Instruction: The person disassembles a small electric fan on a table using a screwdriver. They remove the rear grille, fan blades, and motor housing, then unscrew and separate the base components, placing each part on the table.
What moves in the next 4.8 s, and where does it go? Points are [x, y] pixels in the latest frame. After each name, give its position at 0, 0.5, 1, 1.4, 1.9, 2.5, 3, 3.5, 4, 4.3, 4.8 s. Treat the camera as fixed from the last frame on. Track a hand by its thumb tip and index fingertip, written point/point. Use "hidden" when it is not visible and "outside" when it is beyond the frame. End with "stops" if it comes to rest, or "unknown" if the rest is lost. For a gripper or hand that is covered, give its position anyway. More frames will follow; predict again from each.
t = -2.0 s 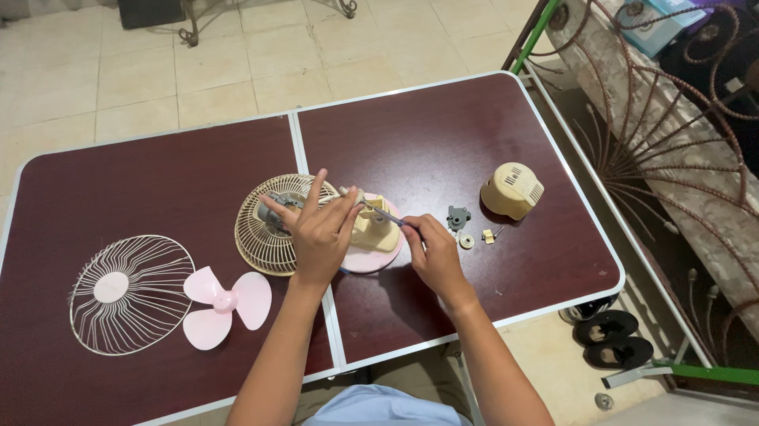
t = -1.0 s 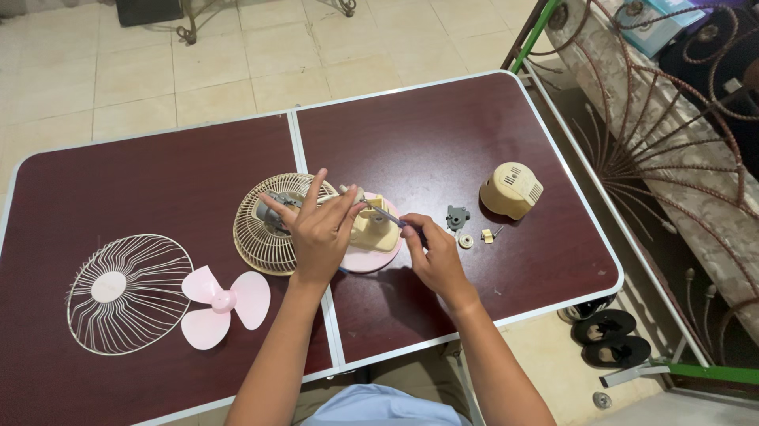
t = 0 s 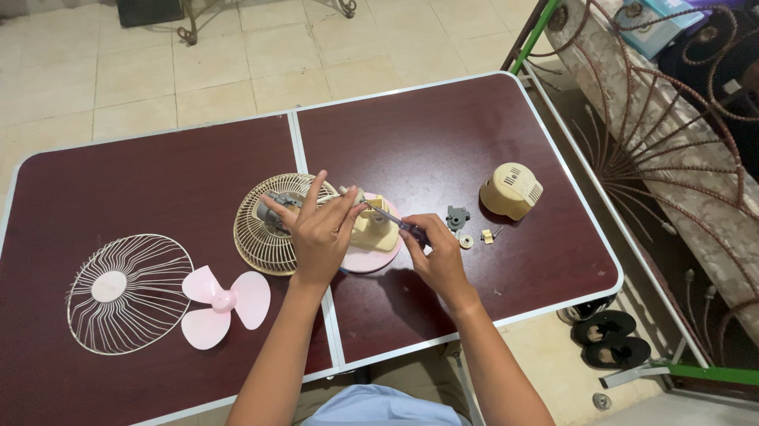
blue-handled screwdriver: [395, 220] [395, 221] [396, 220] [397, 221] [410, 217] [466, 228] [480, 235] [477, 234] [478, 242] stops
right hand: [402, 233]/[404, 222] [401, 233]/[406, 223] [404, 231]/[404, 220] [401, 235]/[405, 222] [418, 231]/[423, 220] [464, 237]/[470, 229] [477, 241]/[484, 237] [475, 241]/[482, 234] [410, 220]/[421, 205] [379, 213]/[384, 198] [369, 206]/[371, 194]

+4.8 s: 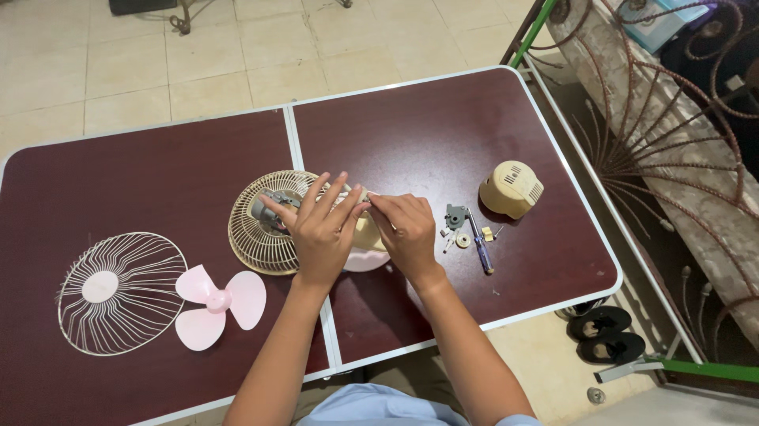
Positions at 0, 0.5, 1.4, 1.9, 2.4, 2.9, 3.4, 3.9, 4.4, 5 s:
small cream plastic neck cap: [361, 195] [358, 197] [359, 200] [372, 209] [376, 213] [376, 214] [377, 215] [371, 211] [367, 203] [420, 205]
left hand: [363, 207]/[362, 193] [361, 206]/[359, 194] [364, 209]/[361, 199] [373, 217]/[368, 203] [382, 220]/[376, 197] [382, 222]/[374, 196] [384, 224]/[372, 191] [380, 222]/[355, 182] [366, 216]/[357, 181] [411, 235]/[414, 193]
right hand: [369, 208]/[371, 195] [366, 206]/[368, 195] [389, 218]/[391, 208] [435, 229]/[439, 222] [458, 237]/[461, 232] [468, 240]/[472, 234] [466, 234]/[473, 225] [408, 214]/[416, 195] [366, 213]/[370, 195] [419, 210]/[425, 202]

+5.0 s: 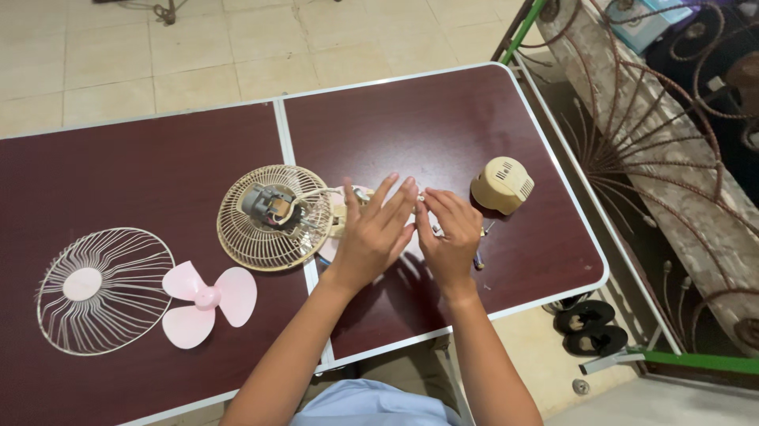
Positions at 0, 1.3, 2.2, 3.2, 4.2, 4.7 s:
blue-handled screwdriver: [477, 258] [477, 258] [498, 219] [508, 208] [415, 169] [382, 165]
small cream plastic neck cap: [420, 199] [471, 219] [476, 220] [476, 220] hidden hidden
left hand: [410, 229]/[414, 187] [455, 244]/[464, 207] [461, 244]/[471, 207] [463, 244]/[473, 208] [384, 215]/[358, 161] [373, 218]/[347, 161]
right hand: [419, 204]/[424, 196] [472, 218]/[476, 211] [484, 225]/[491, 216] [494, 219]/[501, 207] [413, 178]/[425, 158] [390, 163]/[395, 131]

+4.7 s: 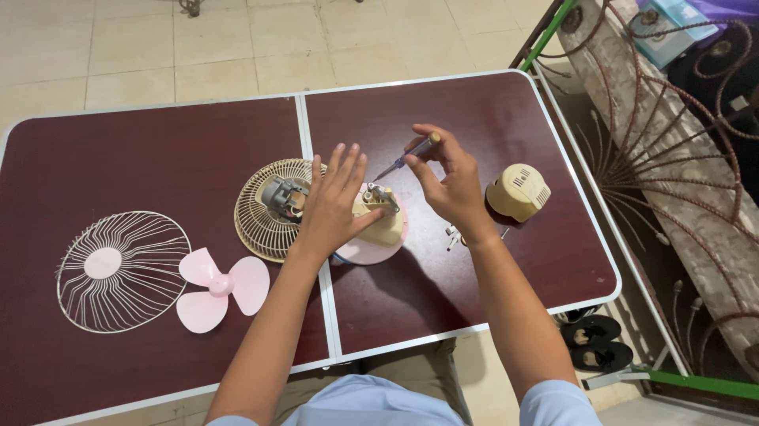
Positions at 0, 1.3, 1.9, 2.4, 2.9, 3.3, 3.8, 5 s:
blue-handled screwdriver: [403, 160] [386, 156] [382, 154] [369, 154] stops
gray metal link arm: [382, 195] [393, 187] [387, 183] [382, 182] [390, 175] [388, 170] [385, 166] [382, 168]
left hand: [385, 215]/[363, 156] [379, 209]/[370, 175] [380, 203]/[373, 180] [381, 202]/[369, 182] stops
right hand: [407, 159]/[414, 128] [390, 159]/[402, 122] [386, 154]/[398, 118] [365, 160]/[368, 126] [360, 162]/[364, 130] [362, 158]/[368, 126] [362, 154]/[370, 125] [362, 152]/[367, 126]

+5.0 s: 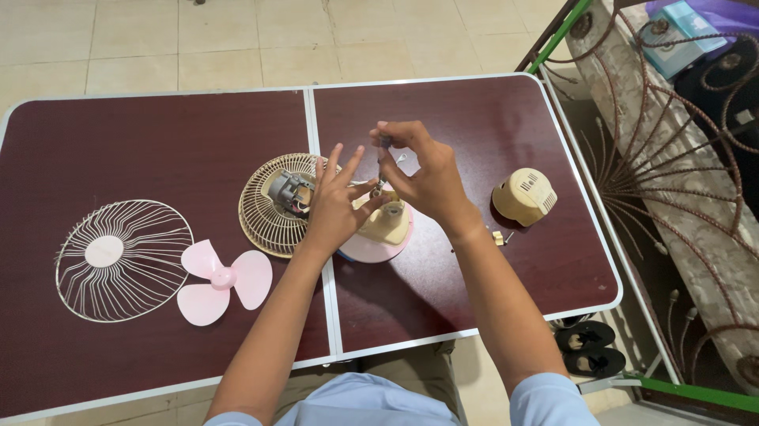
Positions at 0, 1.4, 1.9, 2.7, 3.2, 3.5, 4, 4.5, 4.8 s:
blue-handled screwdriver: [382, 156] [387, 157] [388, 153] [402, 143] [431, 157] [465, 173] [505, 195] [531, 217] [507, 221]
left hand: [390, 202]/[376, 184] [390, 203]/[379, 182] [386, 195]/[377, 177] [380, 187]/[379, 180] [389, 192]/[377, 171] [411, 206]/[389, 154] [456, 234]/[452, 188] [463, 247]/[463, 208] [449, 242]/[448, 206]
right hand: [377, 151]/[385, 125] [377, 148]/[383, 128] [387, 143]/[385, 114] [419, 144]/[429, 127] [435, 181]/[444, 174] [453, 195]/[461, 194] [481, 218]/[488, 218] [498, 235]/[503, 236] [472, 238]/[476, 239]

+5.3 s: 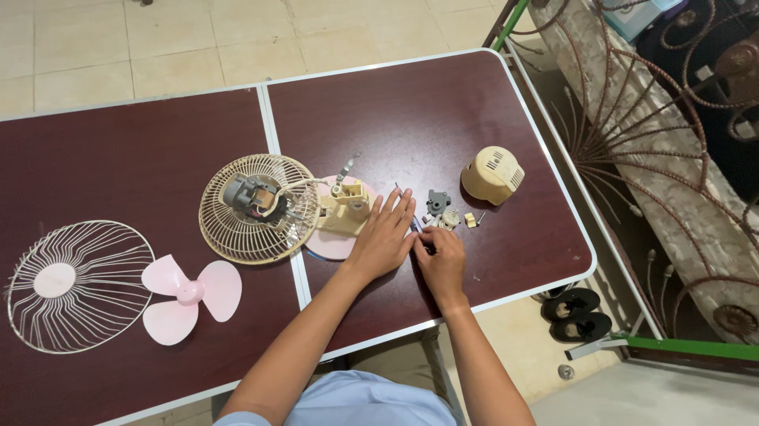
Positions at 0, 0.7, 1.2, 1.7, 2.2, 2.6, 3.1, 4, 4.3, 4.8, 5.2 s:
blue-handled screwdriver: [415, 221] [387, 228] [387, 228] hidden hidden hidden hidden hidden hidden hidden hidden
gray metal link arm: [349, 166] [349, 166] [349, 166] [349, 166] [349, 166] [327, 165] [319, 165] stops
left hand: [414, 234]/[412, 200] [419, 230]/[417, 192] [397, 221]/[386, 173] [345, 205]/[323, 159] [332, 200]/[318, 162] [335, 205]/[334, 164] [337, 203]/[332, 163] [339, 210]/[327, 161] [339, 208]/[331, 161] [340, 208]/[328, 159] [347, 208]/[331, 163]
right hand: [416, 237]/[423, 236] [418, 226]/[423, 219] [401, 206]/[406, 197] [351, 192]/[356, 186] [328, 186]/[340, 183] [331, 186]/[336, 178] [334, 186]/[335, 178] [333, 190]/[330, 177] [333, 188]/[335, 181] [333, 185]/[337, 179] [368, 180]/[369, 175]

